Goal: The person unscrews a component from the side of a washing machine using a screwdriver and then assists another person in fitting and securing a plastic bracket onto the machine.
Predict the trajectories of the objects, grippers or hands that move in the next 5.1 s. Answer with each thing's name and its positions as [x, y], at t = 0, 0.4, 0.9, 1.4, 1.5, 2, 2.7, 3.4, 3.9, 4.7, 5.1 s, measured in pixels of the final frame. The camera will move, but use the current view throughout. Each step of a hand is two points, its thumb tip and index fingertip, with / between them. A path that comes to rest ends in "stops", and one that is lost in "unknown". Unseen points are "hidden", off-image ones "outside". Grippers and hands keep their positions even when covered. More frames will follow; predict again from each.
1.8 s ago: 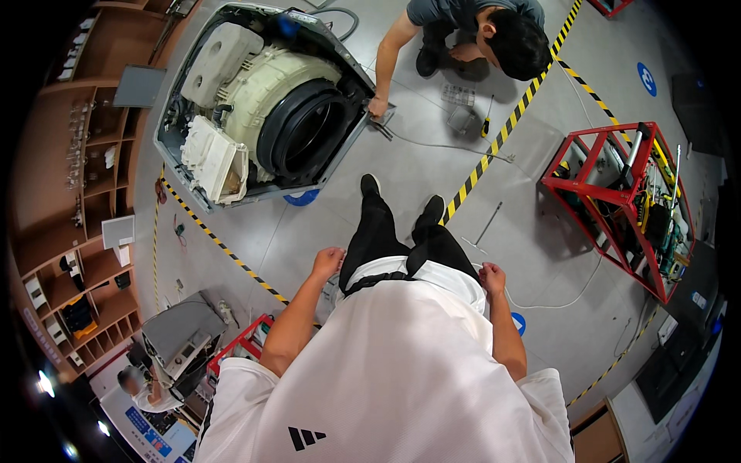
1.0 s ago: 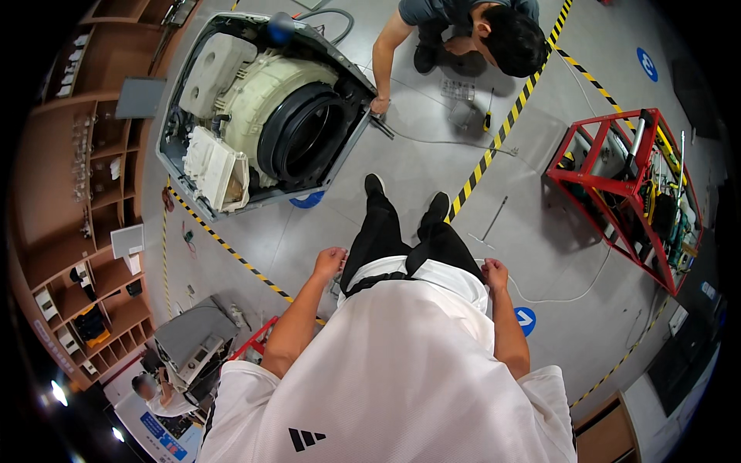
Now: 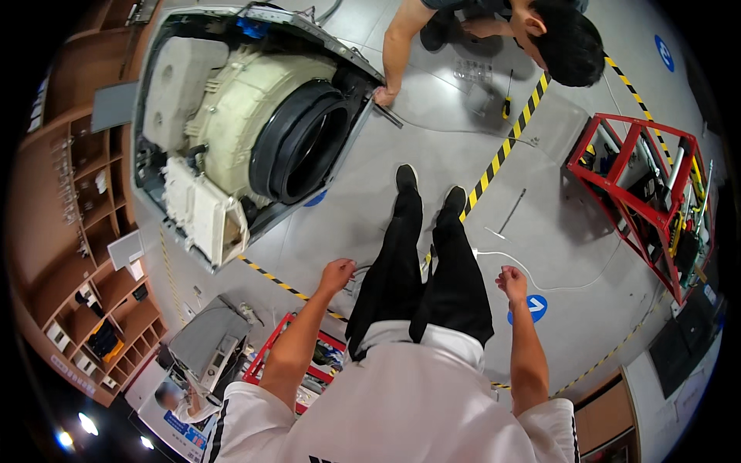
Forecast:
gray plastic bracket with round hole: [393, 92] [393, 92] [393, 92] [393, 92] [393, 92] [393, 92] [398, 95] [396, 96] [409, 105] [403, 109] [397, 112]
left hand: [353, 261]/[355, 265] [374, 187]/[373, 189] [390, 134]/[390, 122] [381, 127]/[385, 123] [379, 128]/[383, 124] [382, 129]/[380, 122] [373, 130]/[373, 123] [383, 127]/[377, 124] [385, 127]/[378, 123] [396, 115]/[392, 111] [387, 107]/[384, 106]
right hand: [503, 266]/[501, 268] [468, 169]/[467, 172] [419, 108]/[420, 102] [415, 93]/[415, 78] [412, 94]/[412, 79] [399, 90]/[400, 73] [400, 86]/[397, 85] [405, 84]/[406, 83] [420, 94]/[417, 88] [411, 118]/[419, 117] [408, 105]/[409, 108]

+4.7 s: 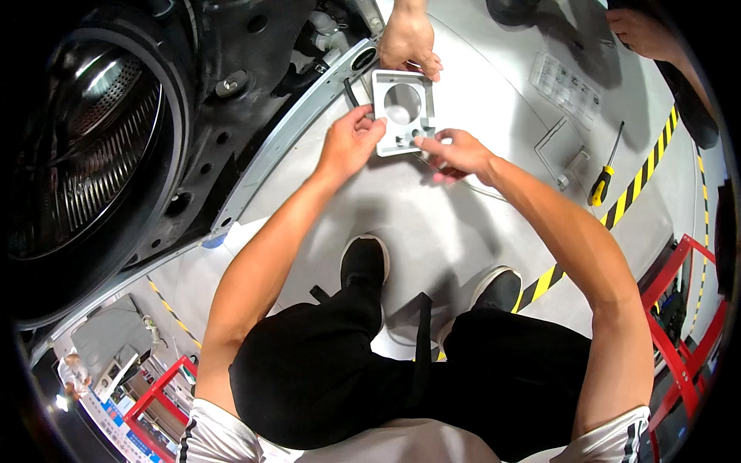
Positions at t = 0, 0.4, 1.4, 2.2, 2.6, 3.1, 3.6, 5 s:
gray plastic bracket with round hole: [403, 111] [386, 115] [389, 104] [400, 95] [422, 99] [472, 40] [379, 67] [379, 67]
thin black rubber hose: [352, 97] [351, 96] [349, 93] [354, 100] [365, 105] [373, 108] [357, 118] [327, 111]
left hand: [383, 122]/[378, 112] [365, 94]/[362, 94] [366, 115]/[373, 115] [373, 105]/[381, 106] [378, 103]/[381, 110] [382, 107]/[386, 114] [367, 130]/[368, 133] [312, 134]/[308, 130]
right hand: [418, 139]/[434, 145] [419, 110]/[419, 117] [427, 96]/[433, 111] [435, 80]/[440, 94] [452, 80]/[456, 94] [491, 46]/[492, 52] [485, 119]/[490, 114] [478, 129]/[490, 133]

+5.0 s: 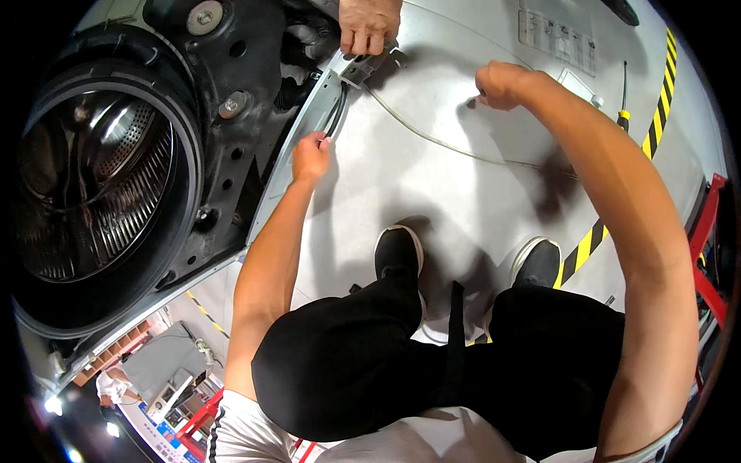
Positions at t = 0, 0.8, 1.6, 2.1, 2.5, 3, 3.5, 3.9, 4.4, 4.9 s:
thin black rubber hose: [337, 115] [329, 117] [326, 117] [324, 118] [321, 116] [319, 116] [319, 116] [322, 119] [330, 117] [333, 112]
left hand: [327, 139]/[324, 136] [320, 138]/[313, 137] [310, 140]/[304, 133] [312, 140]/[303, 133] [306, 136]/[299, 131] [303, 135]/[295, 128] [302, 134]/[296, 128] [310, 136]/[303, 130] [320, 140]/[310, 135] [320, 140]/[308, 136]
right hand: [482, 100]/[496, 101] [474, 206]/[475, 203] [488, 263]/[487, 259] [490, 258]/[489, 250] [491, 255]/[491, 248] [492, 253]/[491, 247] stops

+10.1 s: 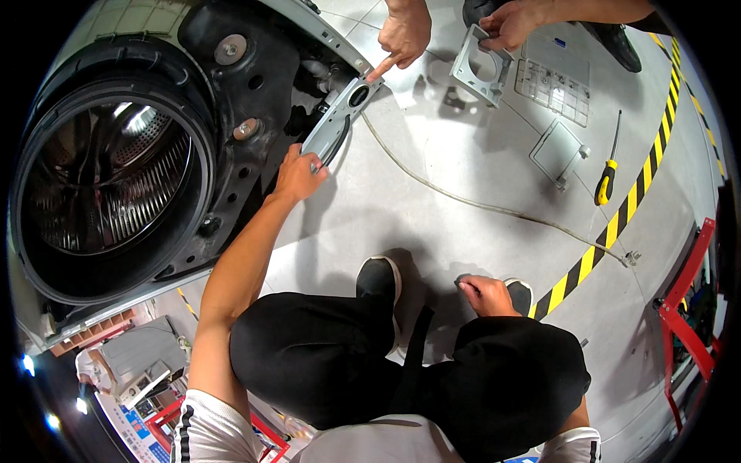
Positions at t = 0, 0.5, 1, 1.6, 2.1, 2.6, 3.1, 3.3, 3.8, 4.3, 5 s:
yellow and black screwdriver: [611, 162] [611, 162] [611, 162] [611, 162] [611, 162] [614, 169] [563, 174] [482, 146] [429, 119] [428, 119] [423, 126]
left hand: [323, 171]/[317, 165] [323, 171]/[317, 165] [323, 171]/[317, 165] [321, 171]/[315, 165] [323, 172]/[316, 167] [325, 175]/[318, 169] [334, 179]/[323, 169] [341, 178]/[325, 169] stops
right hand: [464, 286]/[466, 281] [465, 286]/[465, 282] [464, 286]/[464, 282] [464, 285]/[464, 282] [601, 180]/[610, 175] [606, 179]/[616, 178] [559, 192]/[566, 179] [497, 172]/[500, 157] [441, 134]/[447, 127] [440, 136]/[443, 127] [433, 132]/[431, 130]

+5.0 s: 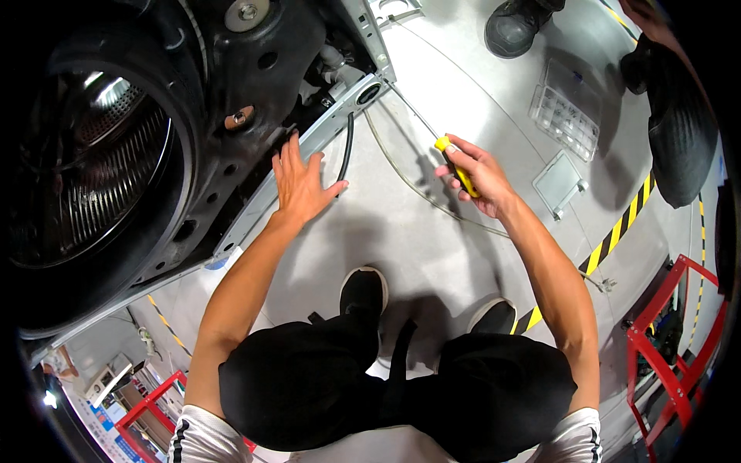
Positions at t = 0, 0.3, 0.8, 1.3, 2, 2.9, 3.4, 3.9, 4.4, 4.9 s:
left hand: [340, 182]/[321, 154] [353, 183]/[351, 153] [422, 116]/[422, 127] [422, 106]/[428, 113] [422, 106]/[424, 113] [422, 105]/[423, 111] [418, 104]/[417, 109] [413, 104]/[413, 104] [409, 96]/[405, 99] [405, 94]/[386, 88]
right hand: [449, 148]/[442, 143] [445, 155]/[448, 135] [450, 161]/[452, 130] [476, 160]/[459, 172] [463, 173]/[470, 156] [471, 162]/[469, 155] [477, 160]/[470, 159] [483, 157]/[472, 162] [486, 160]/[478, 157] [466, 177]/[470, 163]

